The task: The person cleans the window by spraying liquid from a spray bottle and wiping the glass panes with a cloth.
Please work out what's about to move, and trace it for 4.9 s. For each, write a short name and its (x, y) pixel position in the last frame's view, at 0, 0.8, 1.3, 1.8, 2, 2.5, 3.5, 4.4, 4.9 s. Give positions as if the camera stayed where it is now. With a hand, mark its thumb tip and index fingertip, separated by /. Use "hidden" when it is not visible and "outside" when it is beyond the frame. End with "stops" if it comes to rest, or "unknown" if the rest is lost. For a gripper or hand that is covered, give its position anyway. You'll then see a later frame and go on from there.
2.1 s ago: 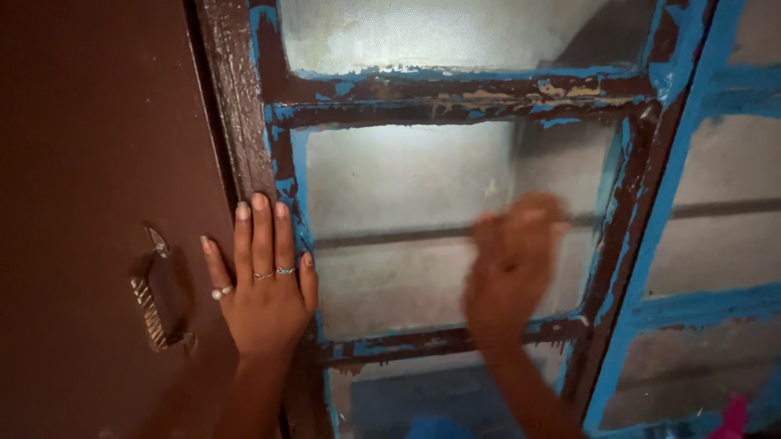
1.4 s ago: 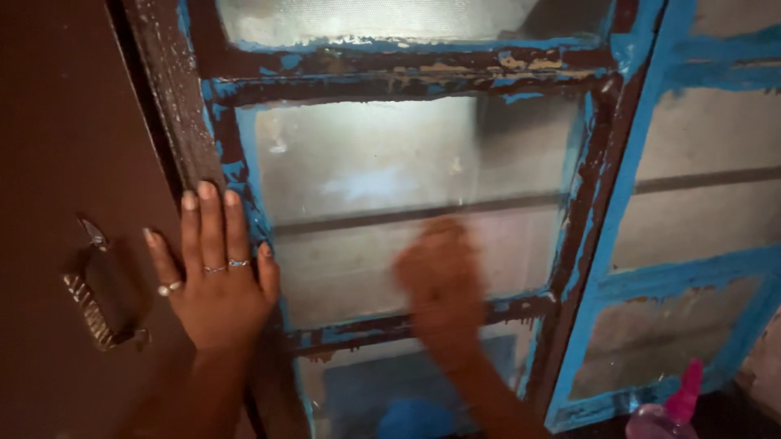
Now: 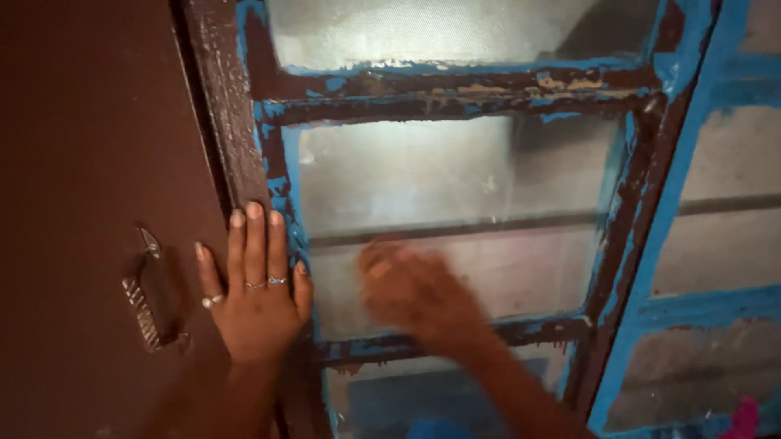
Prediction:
brown cloth: (386, 274) (537, 174) (383, 259) (352, 295) (430, 241) (354, 297) (569, 232) outside outside
left hand: (293, 259)/(273, 213) (292, 263)/(272, 216) (292, 265)/(272, 218) (292, 264)/(273, 216) (293, 267)/(276, 218) (295, 266)/(276, 218) (299, 269)/(275, 221) (658, 423)/(623, 380) outside/(682, 400)
right hand: (398, 289)/(384, 287) (493, 205)/(494, 177) (386, 284)/(371, 266) (371, 312)/(352, 294) (428, 265)/(415, 255) (370, 327)/(345, 308) (540, 273)/(543, 225) outside outside

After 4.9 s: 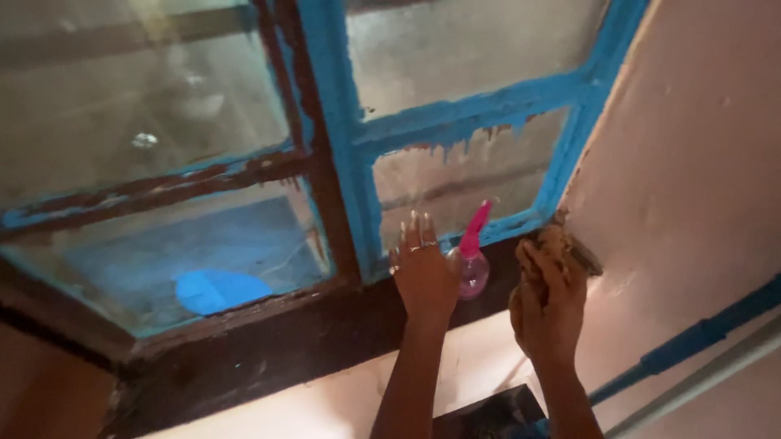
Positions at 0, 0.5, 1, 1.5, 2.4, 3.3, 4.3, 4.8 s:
brown cloth: (547, 257) (539, 262) (522, 255) (549, 266) (540, 239) outside (656, 44) (547, 59)
pink spray bottle: (470, 259) (476, 245) (478, 252) (477, 259) (465, 260) (477, 65) (579, 43) (474, 87)
left hand: (456, 252)/(423, 216) (480, 249)/(466, 225) (484, 247)/(465, 236) (495, 268)/(462, 218) (475, 251)/(439, 205) (485, 71)/(448, 16) (572, 44)/outside (478, 80)/(425, 21)
right hand: (528, 284)/(532, 250) (519, 283)/(522, 258) (510, 284)/(510, 256) (528, 294)/(527, 266) (524, 279)/(521, 246) (540, 27)/outside (630, 84)/(650, 26) (534, 107)/(537, 49)

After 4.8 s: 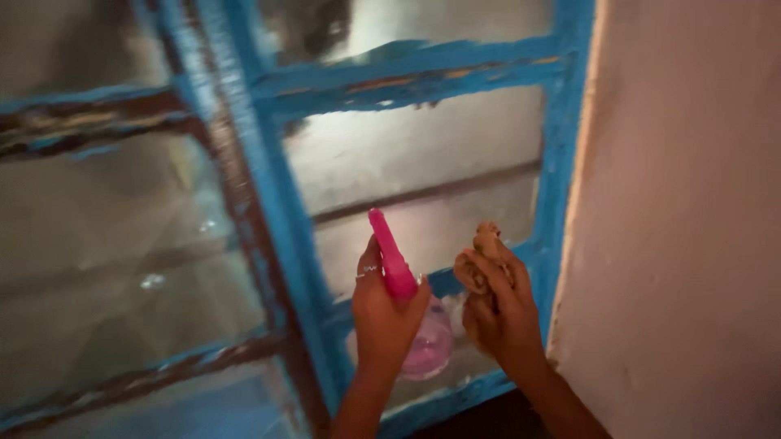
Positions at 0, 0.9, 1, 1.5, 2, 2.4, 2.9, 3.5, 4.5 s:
brown cloth: (481, 259) outside outside outside (327, 354) (389, 233) (494, 203) (519, 189) (364, 263)
pink spray bottle: (409, 302) outside outside outside outside outside hidden hidden hidden
left hand: (423, 279)/(375, 236) outside outside outside (270, 379)/(264, 338) (326, 249)/(321, 210) (319, 254)/(316, 214) (320, 257)/(320, 218) (323, 262)/(311, 223)
right hand: (478, 295)/(469, 253) outside outside outside (316, 385)/(303, 352) (367, 267)/(352, 243) (468, 215)/(479, 191) (480, 214)/(484, 188) (374, 274)/(358, 261)

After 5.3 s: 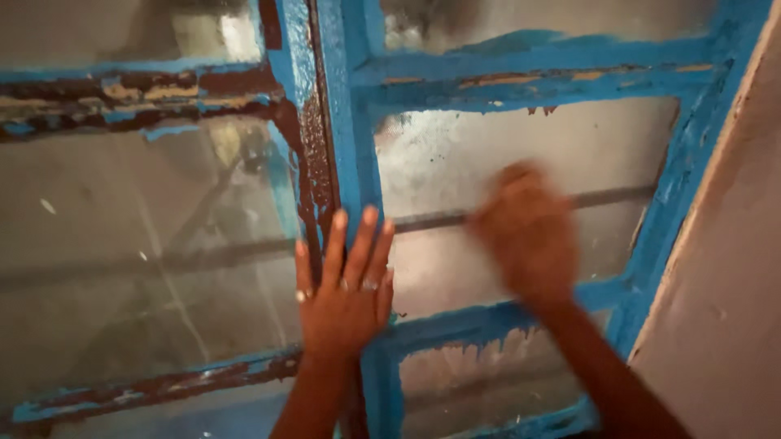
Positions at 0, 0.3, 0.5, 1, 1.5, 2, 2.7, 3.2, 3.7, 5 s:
brown cloth: (512, 198) (575, 177) (406, 239) (456, 172) (566, 103) (607, 65) (667, 103) (669, 129) (368, 155) (335, 185)
left hand: (388, 259)/(389, 212) (387, 169)/(365, 100) (380, 169)/(360, 102) (377, 168)/(360, 104) (377, 173)/(357, 111) (349, 167)/(311, 107) (351, 170)/(313, 110) (350, 173)/(314, 115) (260, 160)/(232, 94) (230, 155)/(215, 87)
right hand: (485, 226)/(480, 197) (536, 178)/(557, 149) (438, 225)/(436, 194) (449, 216)/(446, 179) (479, 151)/(492, 111) (553, 106)/(581, 38) (632, 116)/(644, 77) (609, 142)/(630, 98) (366, 188)/(326, 168) (341, 227)/(307, 211)

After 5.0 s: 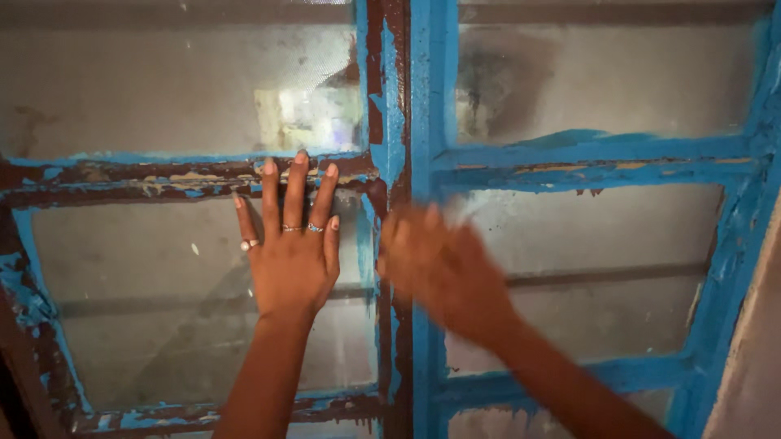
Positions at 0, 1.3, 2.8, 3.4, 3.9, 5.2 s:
brown cloth: (409, 244) (521, 243) (499, 209) (482, 189) (521, 165) (472, 146)
left hand: (333, 216)/(331, 167) (509, 311)/(508, 265) (510, 251)/(526, 203) (494, 231)/(496, 184) (515, 204)/(536, 147) (498, 212)/(504, 149)
right hand: (409, 280)/(387, 264) (538, 288)/(581, 227) (584, 284)/(612, 244) (585, 285)/(612, 245) (585, 285)/(612, 246) (598, 182)/(618, 136)

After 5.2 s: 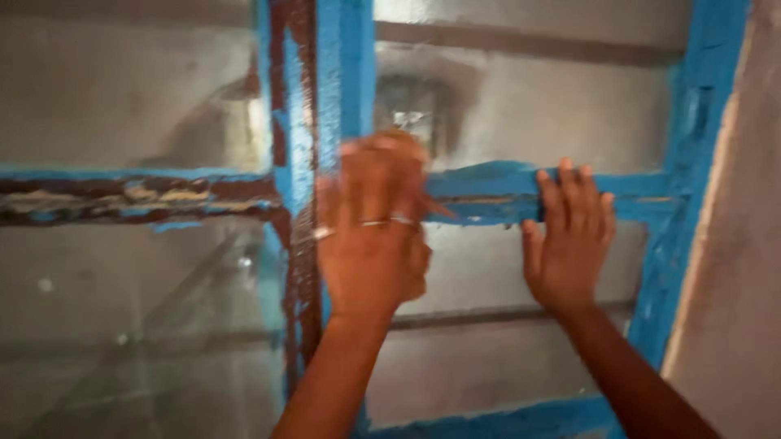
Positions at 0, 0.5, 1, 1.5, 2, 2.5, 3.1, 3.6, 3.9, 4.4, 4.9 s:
brown cloth: (395, 177) (391, 181) (436, 199) (448, 210) (411, 195) (396, 180) (530, 177) (564, 196) (556, 201) (570, 211) (540, 239)
left hand: (423, 248)/(428, 182) (421, 246)/(421, 179) (441, 240)/(452, 179) (440, 259)/(476, 205) (425, 256)/(449, 194) (425, 228)/(424, 167) (542, 216)/(531, 157) (450, 233)/(464, 180) (454, 234)/(463, 179) (461, 239)/(462, 180) (460, 240)/(462, 180)
right hand: (527, 220)/(545, 173) (528, 221)/(546, 175) (527, 220)/(546, 175) (528, 221)/(546, 176) (528, 221)/(547, 177) (528, 221)/(547, 177) (562, 222)/(538, 164) (543, 225)/(565, 183) (546, 229)/(577, 188) (567, 240)/(597, 200) (536, 274)/(553, 235)

